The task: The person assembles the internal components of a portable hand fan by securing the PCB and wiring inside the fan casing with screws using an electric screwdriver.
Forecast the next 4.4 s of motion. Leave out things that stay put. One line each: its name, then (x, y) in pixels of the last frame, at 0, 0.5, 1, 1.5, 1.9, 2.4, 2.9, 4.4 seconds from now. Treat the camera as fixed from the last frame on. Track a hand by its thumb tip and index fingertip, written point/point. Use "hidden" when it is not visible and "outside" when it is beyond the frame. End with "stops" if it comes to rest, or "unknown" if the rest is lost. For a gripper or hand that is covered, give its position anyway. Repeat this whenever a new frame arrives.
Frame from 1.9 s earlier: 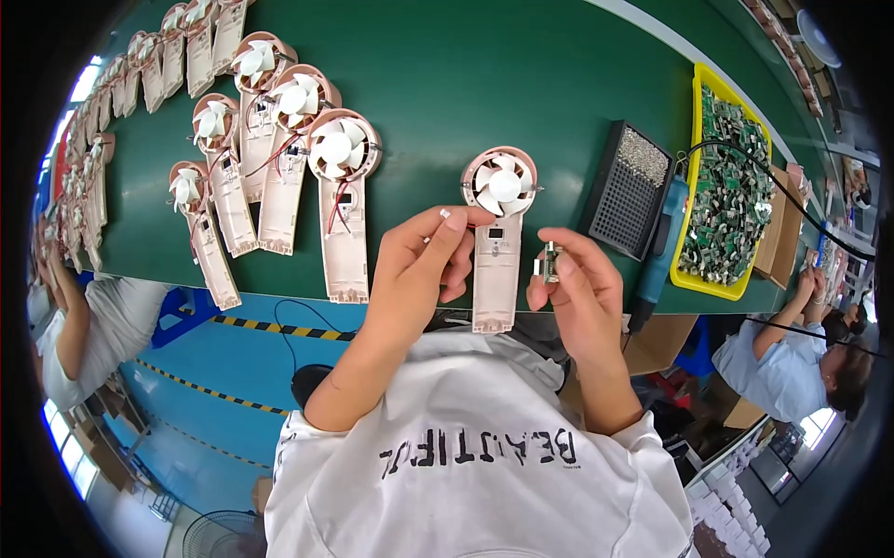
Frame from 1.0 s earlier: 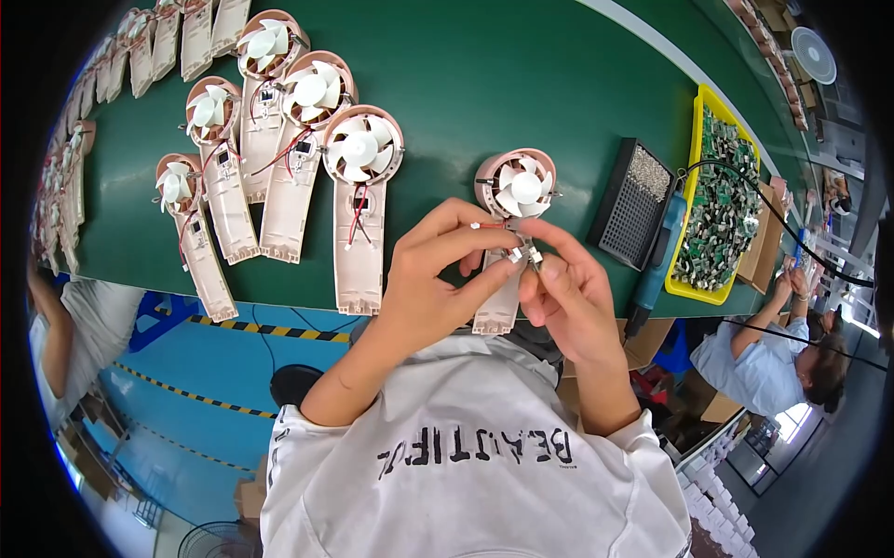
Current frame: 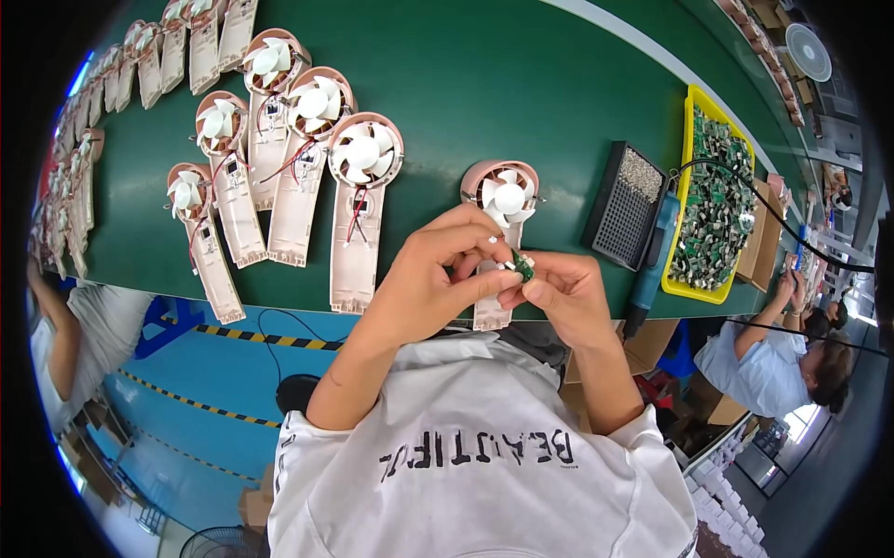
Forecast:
pink fan casing with white blades: (500, 234) (500, 238) (498, 233) (516, 244) (517, 237) (522, 237) (516, 240) (475, 186)
small green circuit board: (521, 266) (550, 261) (571, 283) (541, 267) (524, 254) (523, 250) (517, 256) (480, 194)
black screw tray: (626, 205) (626, 205) (626, 205) (626, 205) (626, 205) (626, 205) (626, 205) (583, 206)
left hand: (509, 280)/(502, 263) (495, 280)/(487, 232) (476, 238)/(501, 214) (498, 242)/(491, 225) (495, 235)/(489, 220) (500, 238)/(498, 221) (498, 246)/(505, 229) (467, 213)/(472, 178)
right hand: (529, 283)/(504, 254) (555, 280)/(536, 243) (562, 312)/(567, 258) (532, 289)/(549, 250) (522, 278)/(530, 233) (530, 281)/(553, 230) (519, 261)/(521, 252) (559, 246)/(633, 200)

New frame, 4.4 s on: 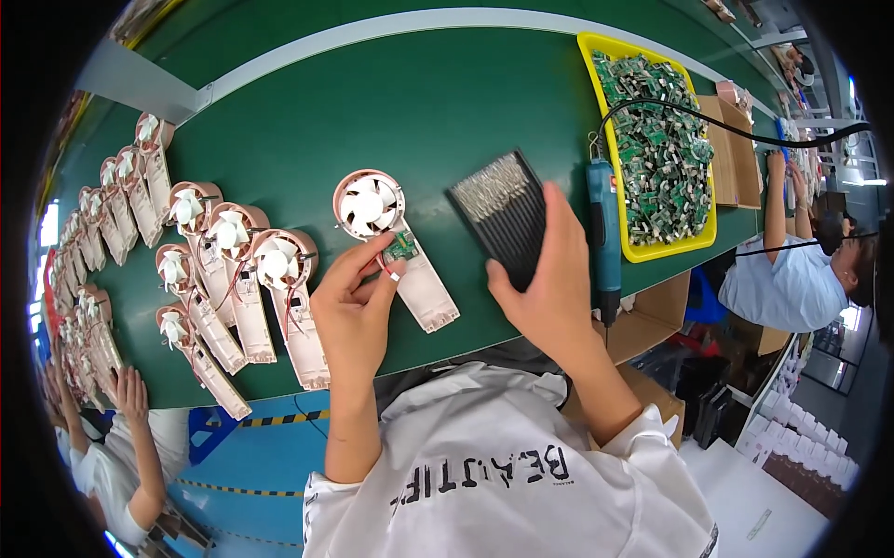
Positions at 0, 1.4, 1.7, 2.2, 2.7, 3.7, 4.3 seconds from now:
black screw tray: (503, 216) (488, 214) (467, 215) (466, 208) (472, 206) (481, 213) (478, 219)
left hand: (396, 269)/(387, 236) (397, 270)/(387, 237) (391, 267)/(378, 234) (392, 263)/(375, 231) stops
right hand: (497, 264)/(552, 187) (472, 254)/(539, 168) (461, 262)/(526, 169) (462, 262)/(519, 164) (458, 259)/(518, 164) (467, 265)/(538, 157) (463, 280)/(532, 161)

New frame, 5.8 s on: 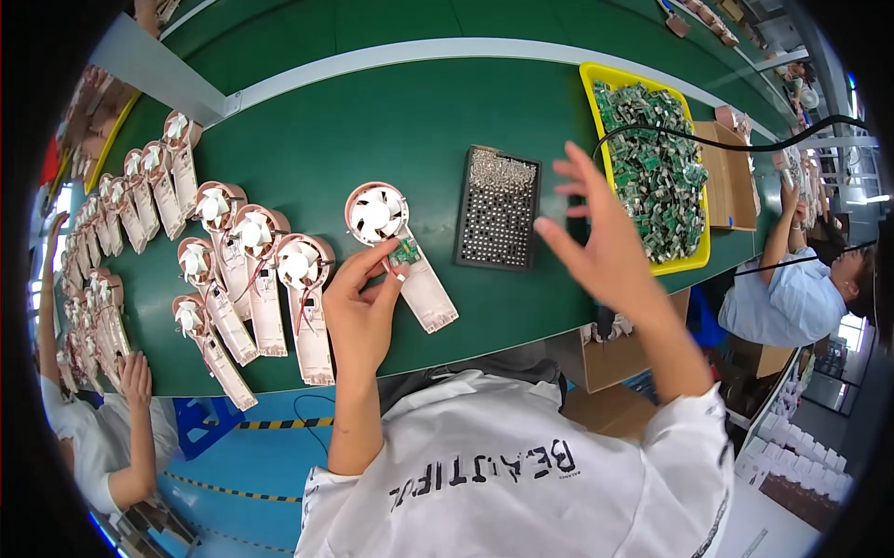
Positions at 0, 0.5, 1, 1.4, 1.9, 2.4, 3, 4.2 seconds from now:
pink fan casing with white blades: (398, 251) (398, 251) (404, 245) (396, 244) (409, 248) (451, 256) (466, 254) (474, 254)
small green circuit board: (404, 252) (404, 253) (410, 248) (401, 249) (414, 255) (455, 260) (472, 262) (479, 262)
teal electric screwdriver: (600, 252) (600, 252) (600, 252) (600, 252) (600, 252) (647, 236) (635, 242) (593, 252)
left hand: (399, 273)/(393, 242) (399, 272)/(395, 240) (407, 271)/(402, 238) (398, 267)/(390, 239) (408, 270)/(404, 241) (447, 277)/(447, 245) (462, 282)/(465, 249) (465, 283)/(468, 250)
right hand: (545, 225)/(560, 150) (533, 208)/(539, 182) (601, 211)/(609, 180) (461, 268)/(548, 205) (562, 296)/(610, 258) (667, 291)/(658, 254) (696, 302)/(630, 228) (648, 302)/(573, 248)

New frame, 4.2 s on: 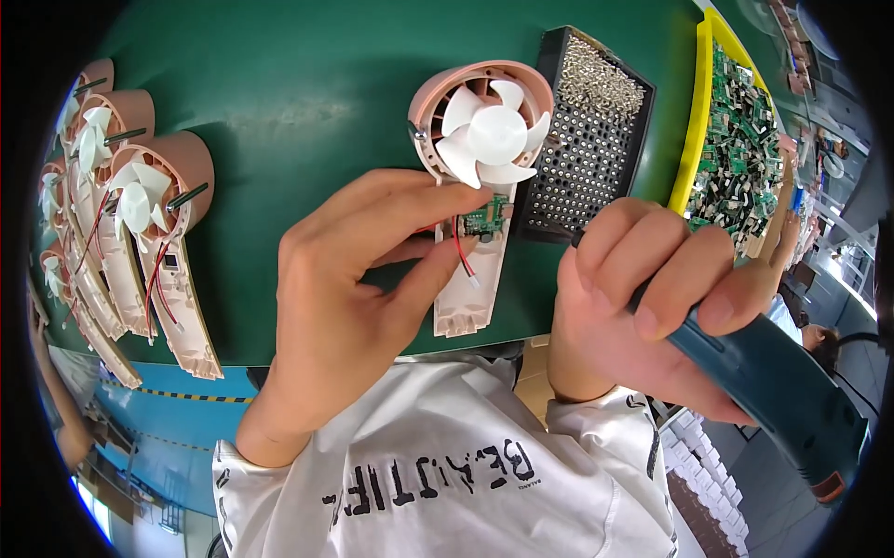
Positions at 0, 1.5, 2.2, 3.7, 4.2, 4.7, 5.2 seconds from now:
pink fan casing with white blades: (479, 199) (476, 211) (472, 209) (527, 297) (702, 159) outside (655, 4)
small green circuit board: (483, 216) (477, 222) (472, 220) (552, 334) (756, 209) (692, 1) (682, 14)
teal electric screwdriver: (733, 356) (694, 493) outside (613, 215) (746, 255) (731, 119) (720, 113)
left hand: (448, 244)/(472, 191) (457, 238)/(484, 185) (455, 236)/(490, 183) (474, 286)/(509, 244) (610, 132)/(631, 78) outside outside
right hand: (742, 448)/(710, 329) (755, 486)/(741, 401) (663, 539)/(646, 433) (528, 278)/(523, 243) (697, 256)/(686, 249) (720, 164)/(742, 150) (721, 160)/(735, 134)

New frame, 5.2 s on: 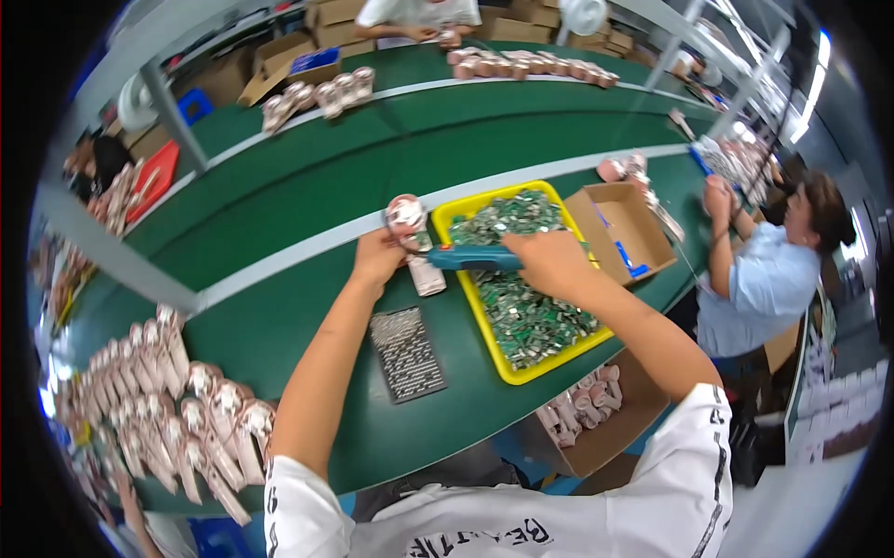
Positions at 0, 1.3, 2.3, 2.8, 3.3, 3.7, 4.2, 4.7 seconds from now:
teal electric screwdriver: (482, 258) (437, 350) (406, 367) (427, 375) (420, 402) (401, 398) (418, 391) (416, 389)
small green circuit board: hidden (409, 424) (382, 427) (397, 439) (401, 448) (395, 446) (399, 450) (396, 440)
pink fan casing with white blades: (260, 439) (260, 439) (260, 439) (260, 439) (260, 439) (260, 439) (278, 446) (340, 439)
left hand: (411, 247)/(415, 229) (402, 440)/(396, 392) (383, 440)/(373, 404) (396, 456)/(374, 419) (383, 456)/(352, 445) (350, 476)/(324, 461) (288, 453)/(285, 439) (345, 443)/(339, 435)
right hand: (523, 271)/(513, 248) (416, 429)/(425, 397) (396, 434)/(405, 411) (407, 433)/(407, 424) (410, 462)/(402, 444) (401, 459)/(390, 444) (405, 465)/(389, 432) (399, 455)/(400, 424)

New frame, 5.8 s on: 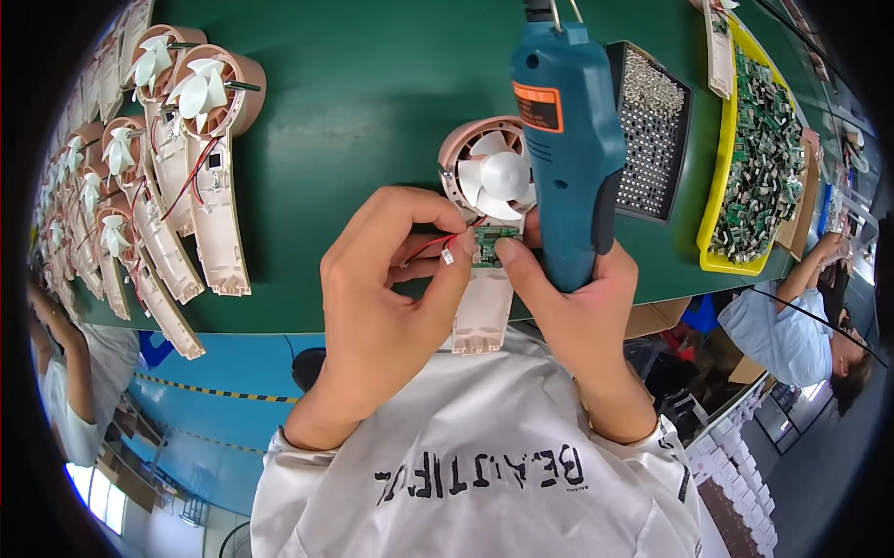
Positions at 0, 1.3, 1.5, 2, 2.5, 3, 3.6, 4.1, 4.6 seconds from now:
teal electric screwdriver: (570, 156) (796, 229) (797, 223) (808, 267) (785, 303) (816, 332) (643, 180) (685, 160) (769, 123)
small green circuit board: (494, 246) (558, 185) (558, 184) (574, 175) (574, 174) (566, 179) (547, 231) (598, 200) outside
pink fan casing with white blades: (489, 234) (556, 171) (556, 171) (567, 167) (566, 168) (563, 174) (541, 221) (594, 189) outside
left hand: (459, 243)/(455, 223) (530, 205)/(543, 165) (534, 203)/(545, 164) (549, 192)/(557, 155) (537, 196)/(557, 154) (545, 194)/(558, 153) (511, 247)/(532, 206) (569, 212)/(591, 163) outside
right hand: (506, 242)/(529, 226) (834, 316)/(789, 188) (833, 307)/(772, 175) (832, 364)/(803, 224) (781, 324)/(747, 267) (798, 364)/(760, 259) (569, 263)/(561, 217) (623, 233)/(621, 220) (749, 159)/(755, 164)

